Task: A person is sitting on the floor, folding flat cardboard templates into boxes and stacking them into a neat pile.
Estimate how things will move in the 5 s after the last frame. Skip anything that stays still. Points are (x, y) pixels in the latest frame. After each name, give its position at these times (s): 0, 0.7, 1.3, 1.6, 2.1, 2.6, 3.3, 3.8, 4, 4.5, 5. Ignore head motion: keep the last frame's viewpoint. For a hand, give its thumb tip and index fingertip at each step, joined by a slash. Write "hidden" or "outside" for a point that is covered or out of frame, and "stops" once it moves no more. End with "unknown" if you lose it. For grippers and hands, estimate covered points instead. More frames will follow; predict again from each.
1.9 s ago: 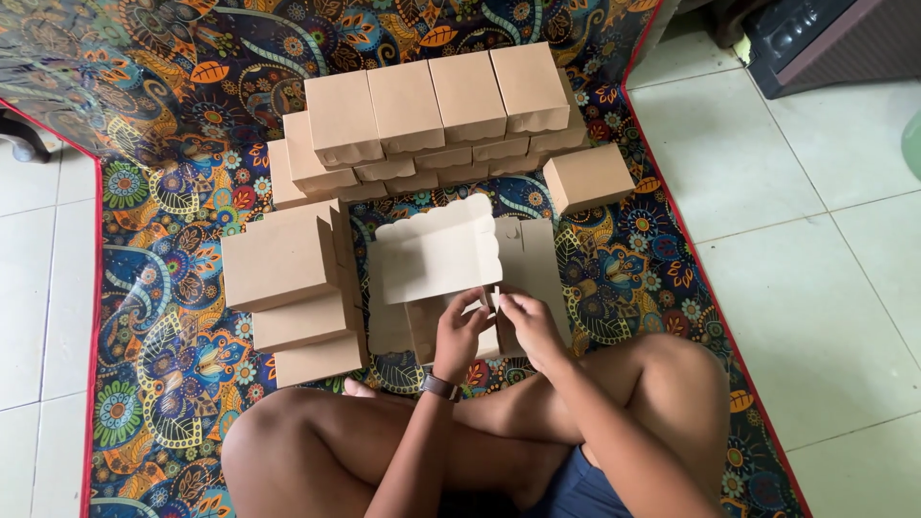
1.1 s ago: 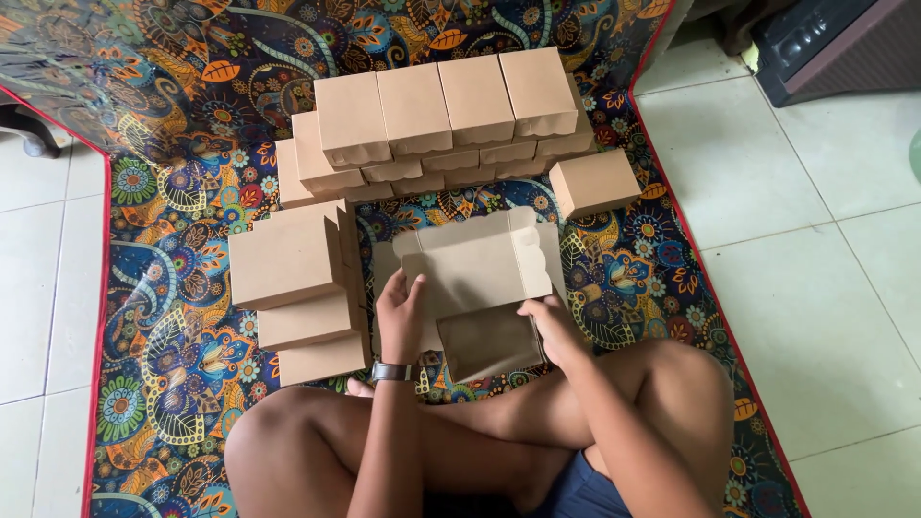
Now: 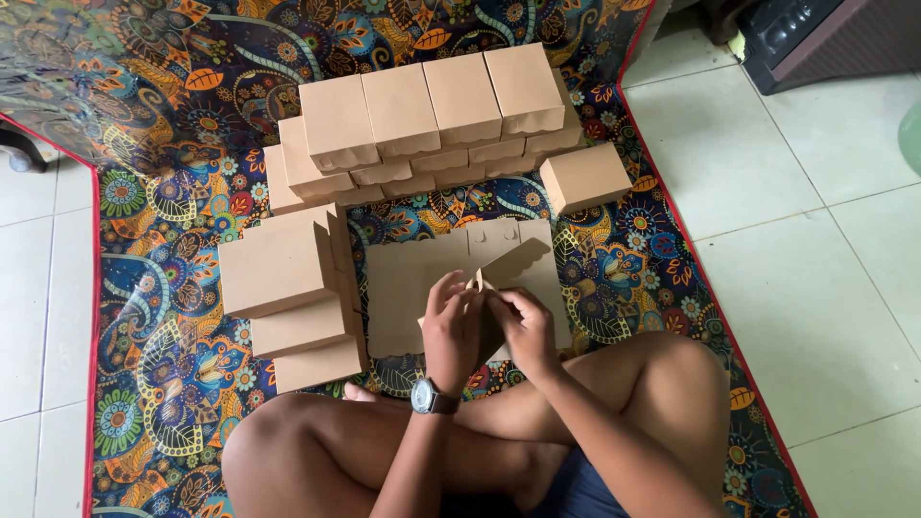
brown cardboard box: (486, 299) (487, 302) (492, 301) (489, 299) (490, 299) (495, 298) (478, 308) (471, 298) stops
left hand: (481, 297)/(479, 297) (485, 300)/(485, 300) (491, 302)/(487, 300) (491, 303)/(488, 304) (502, 310)/(486, 303) (481, 302)/(470, 294) (486, 297)/(478, 301) (494, 307)/(495, 297) (494, 308)/(492, 296) (489, 305)/(485, 301) (481, 302)/(480, 299)

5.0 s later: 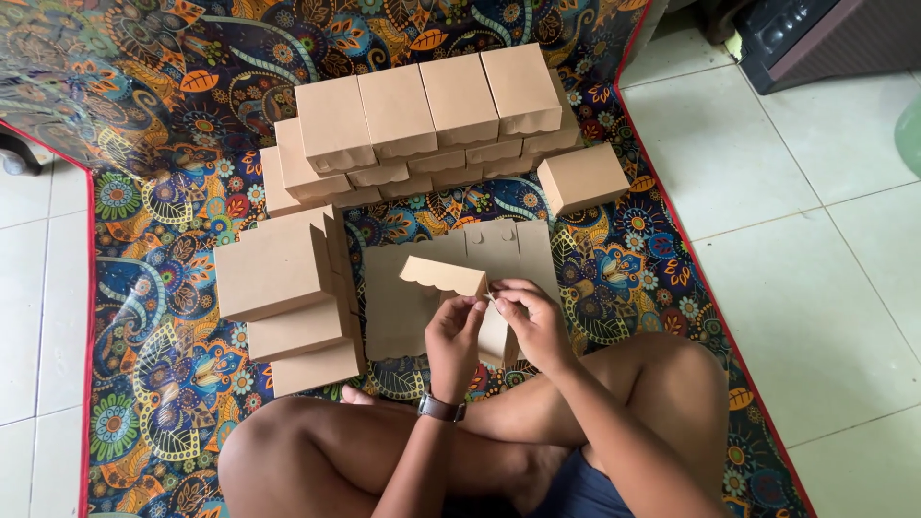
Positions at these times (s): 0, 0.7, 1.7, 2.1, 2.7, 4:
brown cardboard box: (466, 302) (479, 320) (460, 301) (458, 307) (475, 290) (591, 223)
left hand: (479, 303)/(479, 299) (488, 309)/(486, 297) (416, 312)/(431, 292) (422, 318)/(436, 299) (455, 330)/(456, 291) (472, 356)/(477, 323)
right hand: (496, 297)/(490, 301) (498, 312)/(512, 262) (517, 292)/(494, 285) (508, 324)/(491, 310) (486, 290)/(508, 260) (580, 236)/(607, 198)

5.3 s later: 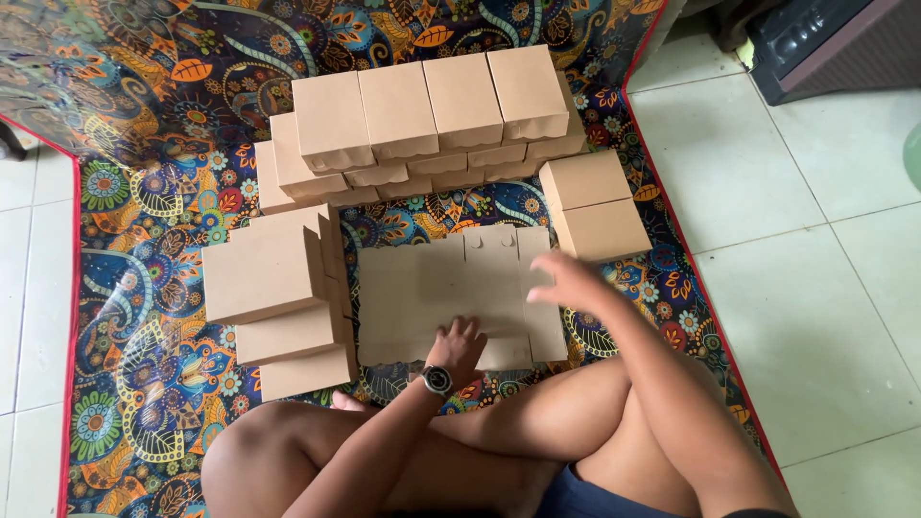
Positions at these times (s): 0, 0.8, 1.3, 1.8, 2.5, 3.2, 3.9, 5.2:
brown cardboard box template: (458, 296) (437, 290) (447, 275) (454, 308) (454, 300) (450, 282) stops
left hand: (479, 377)/(479, 341) (509, 377)/(505, 374) (420, 299)/(427, 303) (403, 313)/(414, 312) (408, 301)/(407, 293) (456, 320)/(424, 307) (466, 341)/(468, 315) (480, 357)/(466, 310)
right hand: (538, 281)/(539, 255) (529, 300)/(521, 300) (463, 345)/(458, 331) (505, 312)/(522, 288) (498, 302)/(505, 284) (487, 323)/(478, 308) (507, 314)/(493, 300) (517, 360)/(501, 354)

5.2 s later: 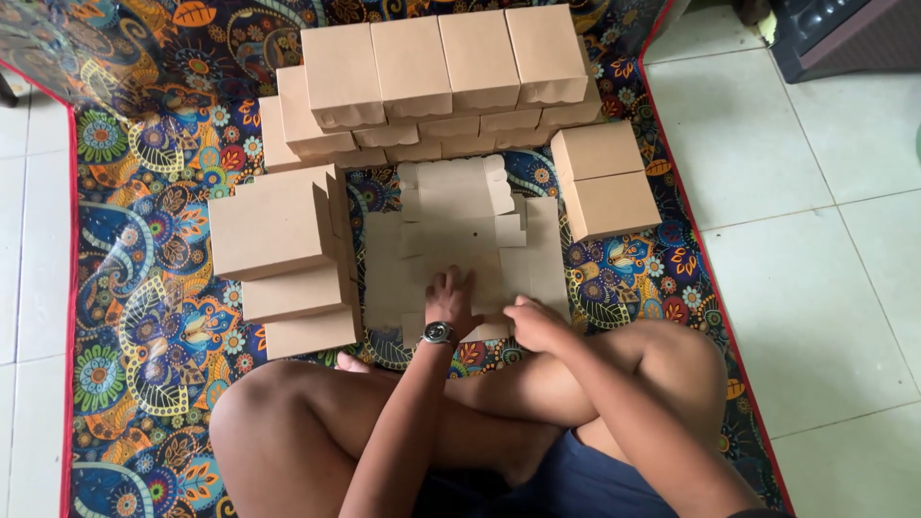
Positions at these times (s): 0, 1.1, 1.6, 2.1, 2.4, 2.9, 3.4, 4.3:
left hand: (482, 321)/(470, 274) (481, 318)/(467, 283) (425, 313)/(410, 316) (441, 318)/(449, 312) (438, 316)/(443, 298) (434, 323)/(444, 292) (434, 331)/(443, 294) (429, 301)/(433, 289)
right hand: (520, 325)/(503, 319) (493, 328)/(479, 297) (476, 336)/(469, 304) (485, 324)/(482, 311) (471, 330)/(469, 307) stops

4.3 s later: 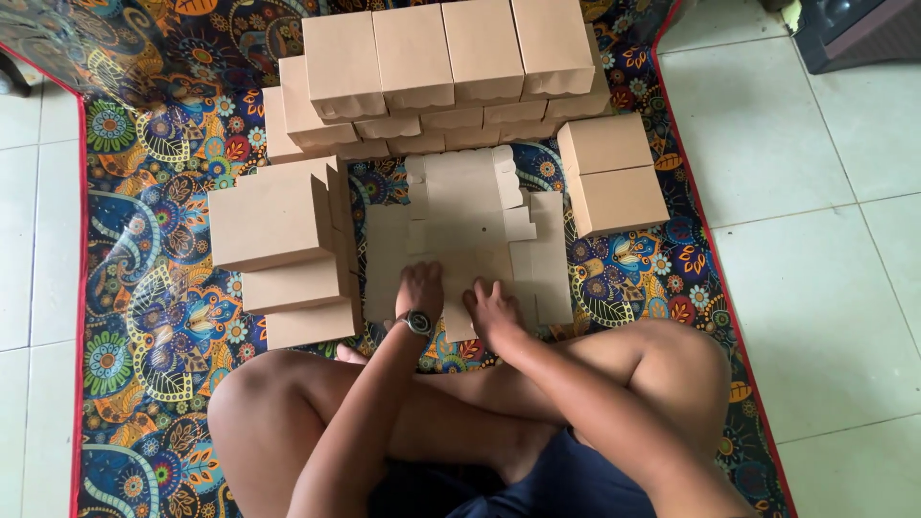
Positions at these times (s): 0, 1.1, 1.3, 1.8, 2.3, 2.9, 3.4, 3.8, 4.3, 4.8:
brown cardboard box template: (466, 242) (471, 248) (476, 265) (477, 272) (473, 261) (474, 263) (478, 261) (479, 268) (476, 277) (468, 273)
left hand: (434, 295)/(439, 283) (448, 301)/(446, 301) (457, 305)/(445, 309) (459, 297)/(432, 285) (490, 297)/(492, 268) (487, 302)/(491, 281) (486, 304)/(492, 277) (487, 301)/(482, 278) (439, 286)/(445, 261) (448, 298)/(438, 280)
right hand: (477, 325)/(474, 305) (501, 291)/(519, 279) (525, 301)/(526, 308) (524, 281)/(527, 275) (513, 292)/(498, 281) (520, 282)/(512, 263) (529, 305)/(514, 285) (502, 306)/(495, 289) (495, 309)/(497, 300) (489, 306)/(488, 307)

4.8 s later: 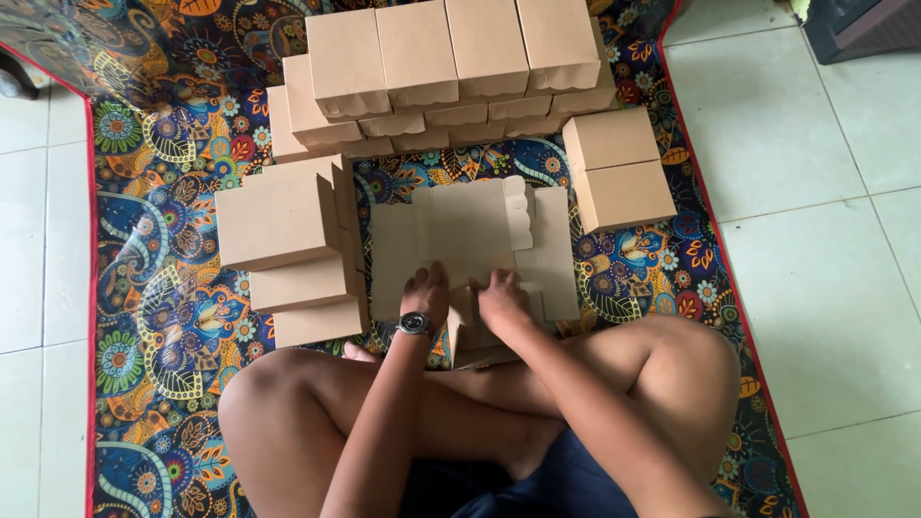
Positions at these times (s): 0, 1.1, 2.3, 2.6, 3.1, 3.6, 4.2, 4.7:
left hand: (449, 290)/(440, 272) (455, 303)/(442, 280) (437, 233)/(443, 223) (430, 241)/(436, 216) (434, 241)/(436, 223) (431, 253)/(433, 259) (434, 235)/(406, 225) (435, 227)/(429, 207)
right hand: (490, 298)/(489, 299) outside/(594, 493) (513, 241)/(498, 226) (516, 240)/(499, 222) (512, 235)/(493, 217) (514, 247)/(506, 246) (496, 220)/(516, 196) (506, 218)/(487, 192)

